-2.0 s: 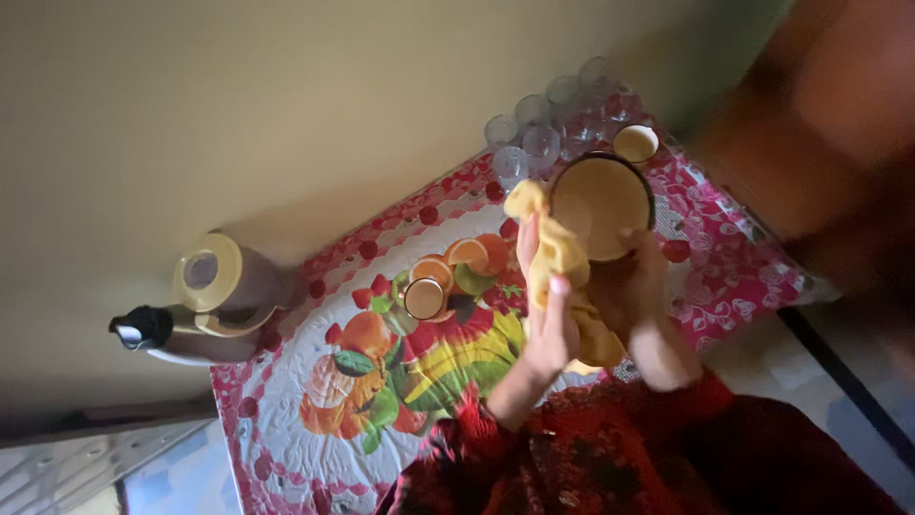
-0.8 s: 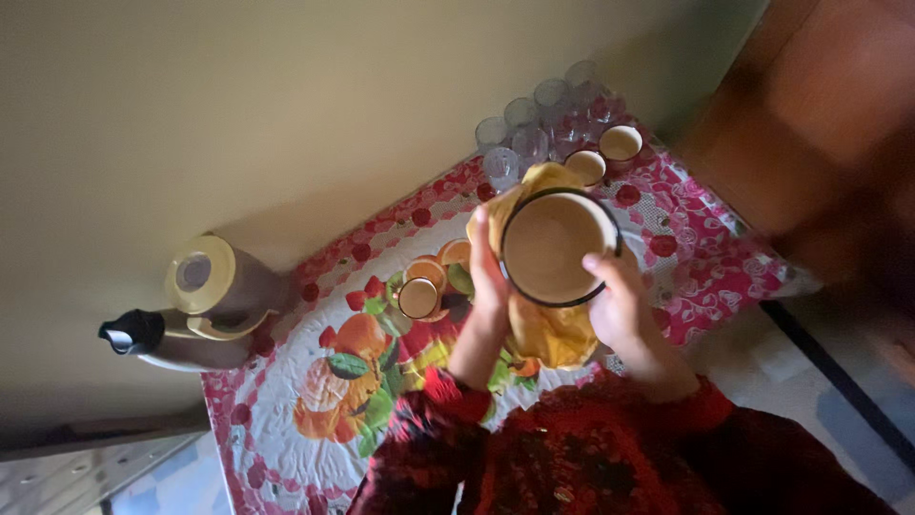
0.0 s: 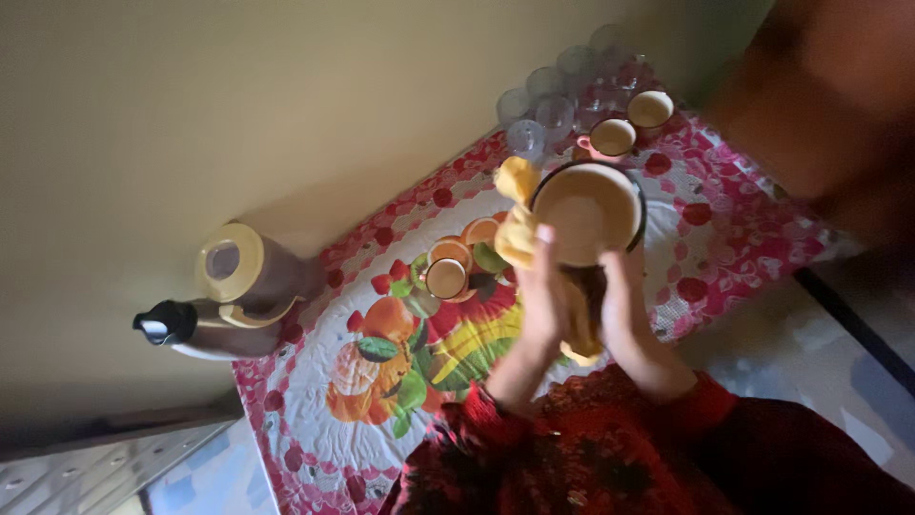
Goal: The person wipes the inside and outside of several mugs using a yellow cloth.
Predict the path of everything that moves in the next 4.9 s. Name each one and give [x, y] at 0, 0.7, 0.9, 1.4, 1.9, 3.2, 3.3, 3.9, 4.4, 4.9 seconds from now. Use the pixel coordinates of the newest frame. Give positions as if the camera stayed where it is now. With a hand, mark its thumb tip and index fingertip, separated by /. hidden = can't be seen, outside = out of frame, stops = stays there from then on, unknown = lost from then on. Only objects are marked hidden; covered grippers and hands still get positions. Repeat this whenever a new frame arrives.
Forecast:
pink enamel mug with dark rim: [588, 215] [658, 200] [701, 160] [718, 133] [663, 192] [594, 218] [587, 206] [642, 240] [650, 228] [612, 260]
yellow cloth: [519, 233] [609, 262] [669, 167] [680, 144] [621, 176] [586, 292] [587, 286] [597, 189] [591, 191] [594, 197]
left hand: [540, 231]/[516, 208] [636, 180]/[629, 156] [731, 181]/[672, 138] [721, 177]/[647, 134] [651, 235]/[588, 158] [567, 213]/[558, 187] [562, 209]/[549, 187] [590, 208]/[600, 178] [558, 217]/[600, 194] [572, 214]/[596, 199]
right hand: [608, 258]/[599, 245] [687, 190]/[652, 184] [726, 176]/[694, 166] [699, 158]/[705, 137] [706, 189]/[660, 172] [700, 191]/[639, 190] [701, 204]/[648, 186] [678, 220]/[651, 175] [684, 198]/[651, 159] [643, 236]/[613, 199]

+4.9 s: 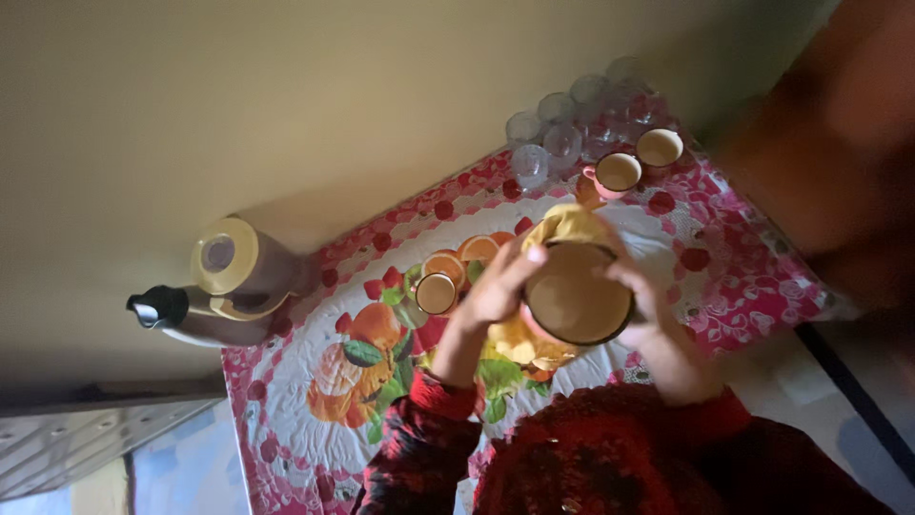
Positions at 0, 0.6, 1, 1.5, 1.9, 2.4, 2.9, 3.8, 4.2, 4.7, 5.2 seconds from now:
pink enamel mug with dark rim: [576, 293] [606, 264] [587, 298] [570, 268] [587, 303] [587, 287] [594, 298] [652, 279] [672, 248] [675, 228] [591, 266]
yellow cloth: [563, 229] [554, 222] [553, 238] [517, 233] [539, 250] [514, 243] [569, 233] [620, 190] [663, 158] [609, 196] [529, 220]
left hand: [536, 247]/[568, 229] [528, 269]/[555, 228] [552, 276]/[556, 222] [538, 267]/[524, 228] [510, 233]/[530, 245] [464, 207]/[503, 204] [547, 203]/[564, 227] [580, 163]/[610, 160] [635, 189]/[653, 169] [599, 210]/[631, 189] [504, 238]/[548, 223]
right hand: [610, 272]/[587, 229] [605, 296]/[623, 240] [601, 262]/[584, 210] [587, 272]/[589, 237] [608, 283]/[590, 263] [615, 277]/[603, 252] [626, 289]/[603, 260] [681, 293]/[701, 265] [710, 248]/[704, 231] [702, 227]/[698, 200] [627, 266]/[631, 241]

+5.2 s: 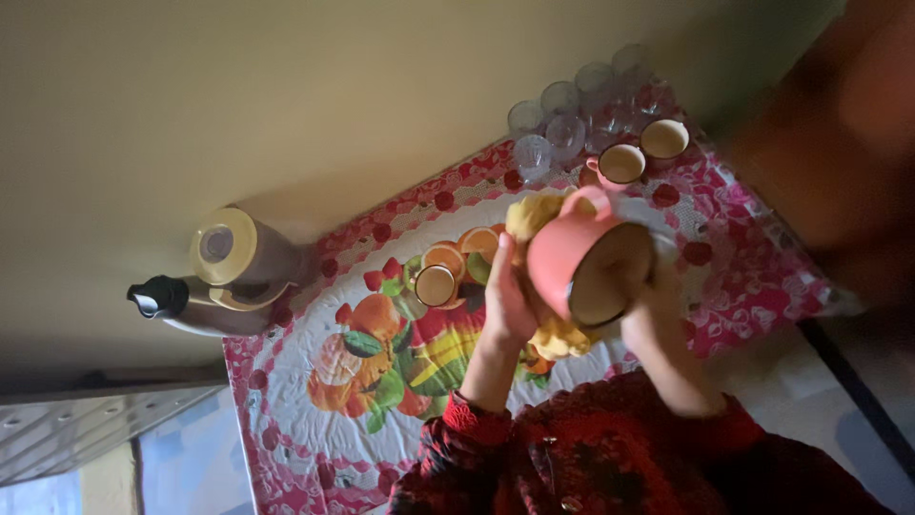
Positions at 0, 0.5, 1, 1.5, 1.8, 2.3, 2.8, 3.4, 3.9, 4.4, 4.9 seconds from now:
pink enamel mug with dark rim: [592, 266] [553, 287] [608, 251] [621, 250] [633, 254] [631, 254] [609, 251] [568, 273] [620, 263] [645, 241] [682, 233]
yellow cloth: [529, 220] [501, 236] [541, 267] [564, 235] [577, 226] [571, 227] [518, 258] [540, 295] [594, 257] [636, 233] [600, 283]
left hand: [504, 238]/[548, 223] [477, 258]/[525, 243] [518, 261]/[562, 245] [572, 251]/[589, 223] [574, 241]/[607, 235] [569, 239]/[600, 227] [498, 242]/[511, 236] [600, 357]/[610, 300] [594, 317]/[623, 274] [677, 301]/[679, 278] [719, 299]/[706, 253]
right hand: [629, 267]/[633, 241] [583, 275]/[582, 249] [638, 250]/[643, 229] [632, 257]/[638, 223] [669, 223]/[646, 210] [657, 226]/[638, 207] [642, 223]/[620, 226] [595, 262]/[595, 243] [649, 242]/[656, 215] [691, 226]/[680, 206] [727, 217]/[714, 195]

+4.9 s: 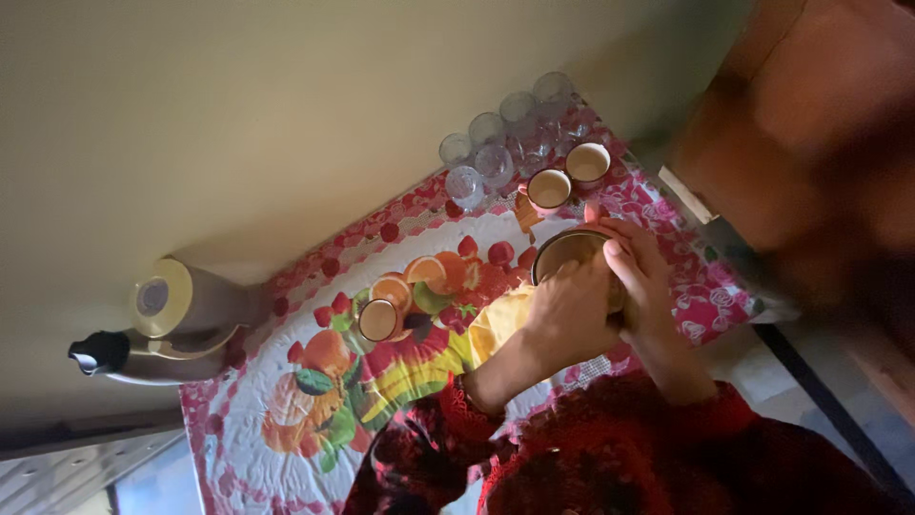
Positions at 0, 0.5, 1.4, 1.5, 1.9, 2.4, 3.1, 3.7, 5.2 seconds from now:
pink enamel mug with dark rim: [576, 260] [560, 274] [455, 295] [454, 288] [493, 293] [564, 267] [578, 255] [519, 249] [524, 279]
yellow cloth: [508, 312] [493, 323] [459, 382] [459, 383] [462, 367] [493, 336] [480, 307] [491, 335] [453, 330]
left hand: [614, 322]/[602, 278] [562, 322]/[557, 289] [468, 350]/[470, 329] [473, 343]/[473, 325] [485, 326]/[493, 310] [586, 317]/[593, 296] [591, 317]/[610, 288] [530, 305]/[543, 282] [490, 284]/[521, 263]
right hand: [611, 244]/[604, 222] [577, 261]/[576, 228] [462, 302]/[482, 254] [460, 291]/[488, 249] [506, 285]/[511, 249] [592, 249]/[590, 226] [601, 250]/[612, 219] [529, 256]/[554, 217] [532, 260]/[522, 237]

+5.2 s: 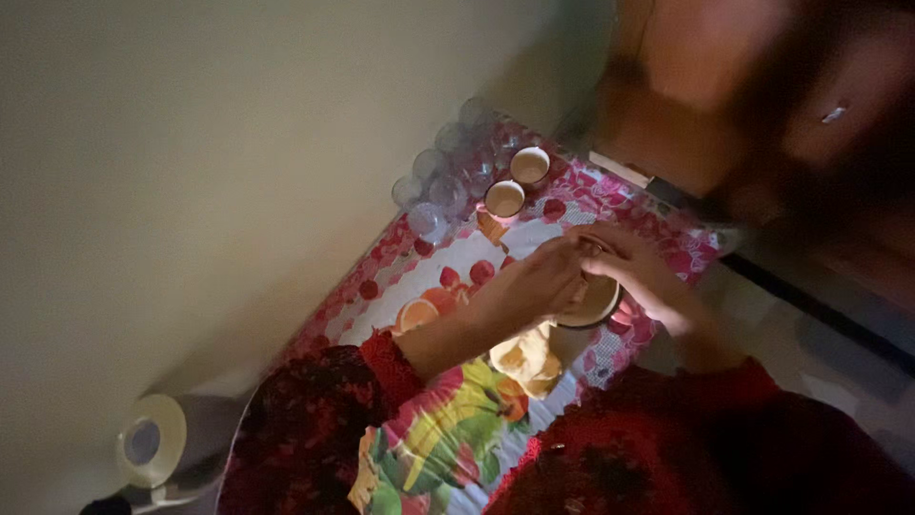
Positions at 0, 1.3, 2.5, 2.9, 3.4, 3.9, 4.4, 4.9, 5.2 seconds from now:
pink enamel mug with dark rim: [583, 286] [560, 303] [560, 299] [565, 302] [557, 303] [567, 291] [550, 287] [531, 281] [541, 279]
yellow cloth: [526, 355] [534, 364] [509, 311] [557, 344] [561, 361] [565, 358] [508, 275] [538, 351] [497, 315]
left hand: [553, 298]/[579, 269] [541, 318]/[562, 289] [520, 291]/[498, 278] [529, 291]/[510, 273] [536, 306]/[533, 272] [578, 339]/[567, 343] [522, 303]/[542, 290] [504, 312]/[525, 320] [486, 318]/[493, 308]
right hand: [588, 264]/[569, 246] [572, 265]/[555, 270] [585, 270]/[562, 251] [577, 278]/[559, 255] [568, 270]/[558, 253] [587, 268]/[565, 252] [590, 269]/[567, 252] [544, 297]/[566, 263] [551, 283]/[563, 273]

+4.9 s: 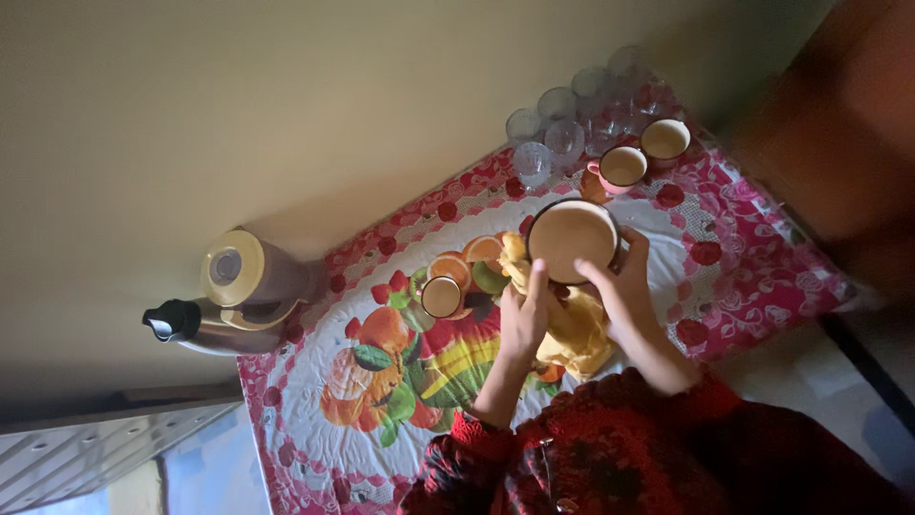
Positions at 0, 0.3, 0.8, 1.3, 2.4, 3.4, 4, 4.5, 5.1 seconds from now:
pink enamel mug with dark rim: [573, 242] [584, 242] [611, 228] [603, 236] [600, 235] [583, 249] [550, 271] [532, 260] [540, 264]
yellow cloth: [560, 312] [530, 268] [553, 225] [561, 277] [537, 255] [524, 253] [507, 259] [498, 277] [499, 278]
left hand: [537, 266]/[555, 279] [519, 267]/[528, 259] [567, 293]/[544, 248] [576, 276]/[551, 270] [569, 288]/[551, 272] [522, 263]/[529, 253] [530, 282]/[545, 268] [520, 275]/[525, 263] [524, 277]/[528, 267]
right hand: [582, 261]/[614, 232] [596, 249]/[608, 243] [618, 240]/[630, 235] [610, 252]/[641, 242] [609, 250]/[597, 240] [605, 253]/[599, 238] [564, 262]/[555, 246] [560, 285]/[571, 291] [561, 284]/[576, 305]

